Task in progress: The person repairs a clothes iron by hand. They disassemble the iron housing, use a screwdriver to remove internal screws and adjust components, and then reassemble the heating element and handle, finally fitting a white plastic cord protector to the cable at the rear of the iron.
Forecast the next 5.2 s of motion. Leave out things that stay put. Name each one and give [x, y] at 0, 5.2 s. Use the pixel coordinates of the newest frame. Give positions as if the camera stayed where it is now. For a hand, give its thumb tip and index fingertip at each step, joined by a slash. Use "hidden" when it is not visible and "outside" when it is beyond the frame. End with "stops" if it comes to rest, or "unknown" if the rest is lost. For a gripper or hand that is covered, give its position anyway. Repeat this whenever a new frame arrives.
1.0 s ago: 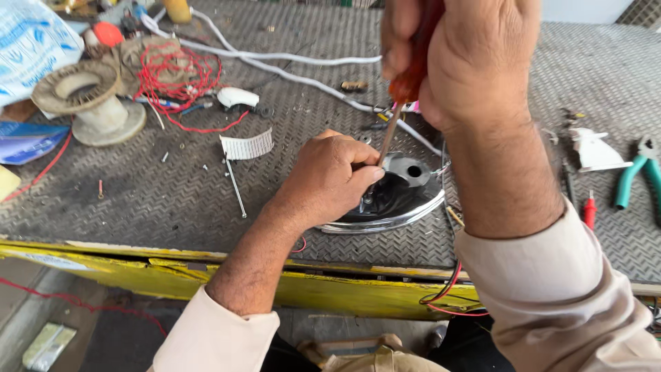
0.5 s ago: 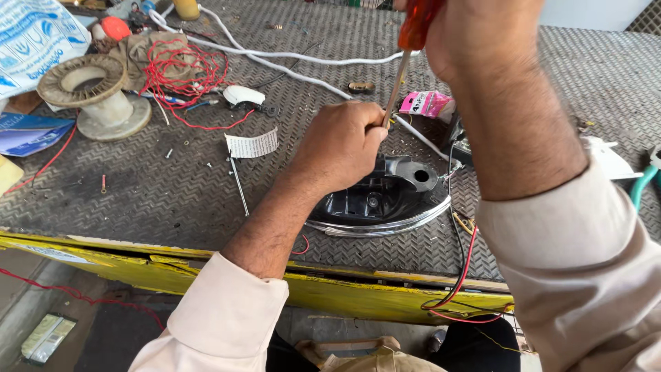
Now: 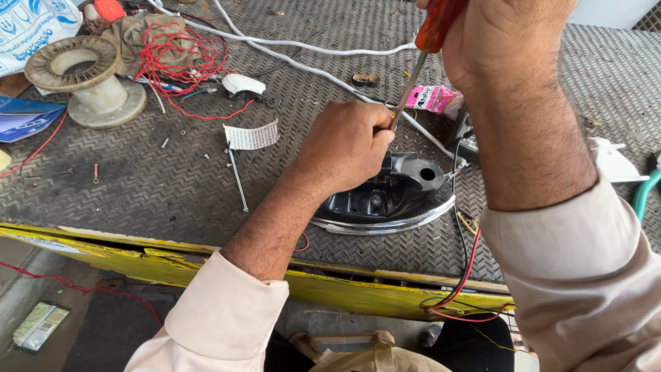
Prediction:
red-handled screwdriver: [428, 43] [431, 58]
left hand: [391, 135]/[389, 135] [397, 140]/[384, 154]
right hand: outside outside/[440, 42]

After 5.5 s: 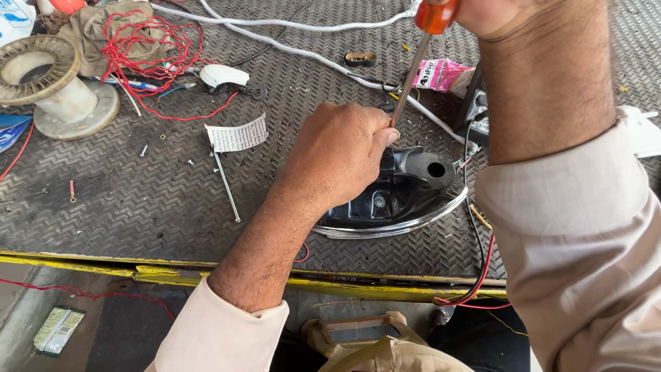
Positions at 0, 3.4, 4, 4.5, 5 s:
black clothes iron: [380, 192] [352, 182] [444, 223] [388, 208] [384, 202]
red-handled screwdriver: [430, 31] outside outside outside outside
left hand: [396, 132]/[387, 147] [479, 180]/[422, 150] [412, 219]/[427, 175] [377, 159]/[380, 157] [359, 189]/[346, 143]
right hand: outside/[442, 8] outside outside [536, 122]/[538, 108] [403, 111]/[376, 98]

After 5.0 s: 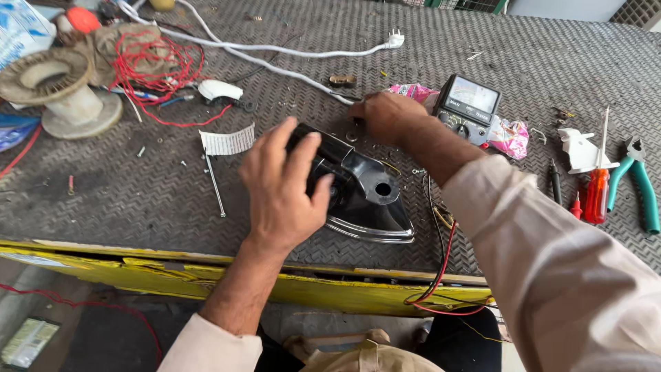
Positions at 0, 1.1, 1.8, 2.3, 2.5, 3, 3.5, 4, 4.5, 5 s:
black clothes iron: [346, 188] [333, 189] [333, 189] [333, 189] [333, 188] [333, 187] [315, 206] stops
small black knob: [358, 118] [371, 195] [370, 198] [372, 196] [372, 196] [372, 193] [376, 194] [379, 192] [387, 200] [389, 170]
left hand: [326, 180]/[314, 136] [296, 175]/[278, 150] [296, 175]/[280, 153] [296, 175]/[281, 153] [296, 175]/[281, 153] [295, 175]/[280, 153] [298, 213]/[290, 191] [305, 224]/[296, 197] [265, 239]/[251, 206] [205, 261]/[183, 224]
right hand: [372, 126]/[350, 114] [386, 193]/[378, 182] [393, 188]/[375, 185] [388, 191]/[376, 181] [384, 194]/[380, 179] [382, 195]/[377, 180] [385, 192]/[378, 179] [384, 194]/[375, 186] [404, 205]/[392, 195] [406, 212]/[409, 197]

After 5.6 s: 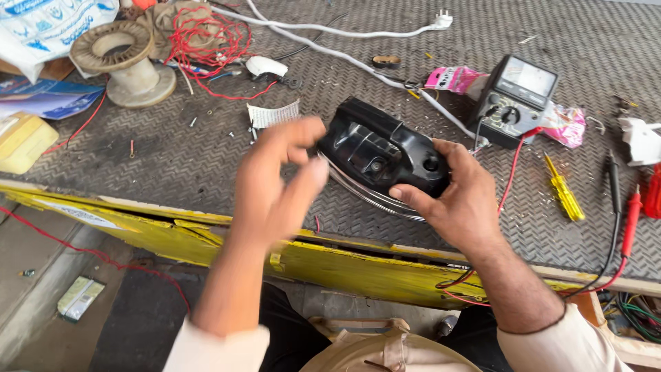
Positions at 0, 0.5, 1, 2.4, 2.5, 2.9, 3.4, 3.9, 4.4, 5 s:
white plastic handle cover: [266, 66] [266, 66] [266, 66] [266, 66] [266, 66] [266, 66] [267, 68] [268, 41] [478, 147] [642, 239]
left hand: [318, 163]/[308, 122] [358, 144]/[349, 116] [357, 149]/[345, 124] [376, 153]/[365, 138] [386, 155]/[367, 139] [395, 153]/[371, 136] [258, 66]/[265, 49] [266, 58]/[266, 33] [461, 167]/[476, 136] [555, 192]/[560, 179]
right hand: [394, 193]/[436, 146] [422, 171]/[435, 124] [432, 184]/[459, 126] [538, 205]/[548, 204] [534, 208]/[541, 210] [521, 207]/[531, 211] [529, 208]/[537, 212] [531, 201]/[538, 206] [520, 225]/[553, 185] outside

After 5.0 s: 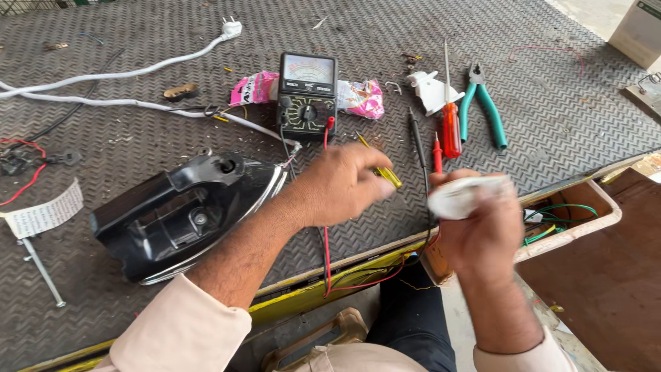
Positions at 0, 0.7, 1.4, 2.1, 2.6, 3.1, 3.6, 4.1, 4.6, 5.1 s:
white plastic handle cover: [467, 196] [444, 194] [409, 193] [399, 181] [398, 179] [398, 188] [336, 159] [235, 159] [224, 158] [222, 155]
long metal bolt: [42, 272] [42, 272] [47, 253] [36, 255] [33, 263] [77, 245] [134, 215] [126, 221] [112, 222] [116, 221]
left hand: [382, 183]/[386, 165] [84, 96]/[83, 99] [69, 284]/[66, 274] [16, 275]/[20, 272] [19, 276]/[21, 272] [52, 263]/[53, 253] [135, 217]/[129, 211] [130, 224]/[124, 214] [119, 224]/[119, 219] [123, 223]/[123, 218]
right hand: [482, 193]/[478, 184] [447, 187]/[443, 168] [408, 202]/[415, 173] [407, 179]/[407, 152] [405, 177]/[406, 150] [402, 190]/[400, 150] [337, 185]/[330, 149] [244, 186]/[218, 143] [240, 183]/[228, 146] [237, 180]/[227, 144]

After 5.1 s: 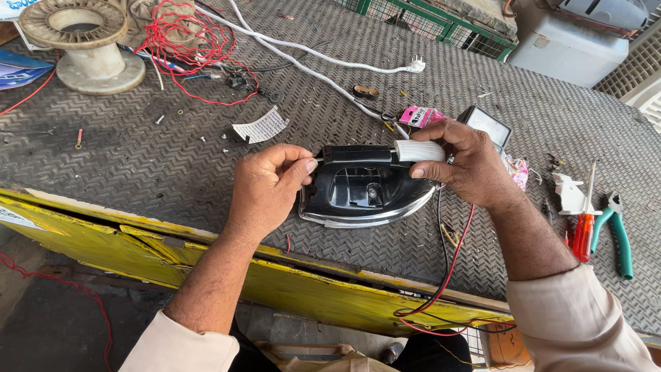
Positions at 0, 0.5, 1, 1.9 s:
right hand: [414, 175]/[416, 144] [420, 178]/[416, 146] [431, 148]/[415, 141] [423, 122]/[418, 146]

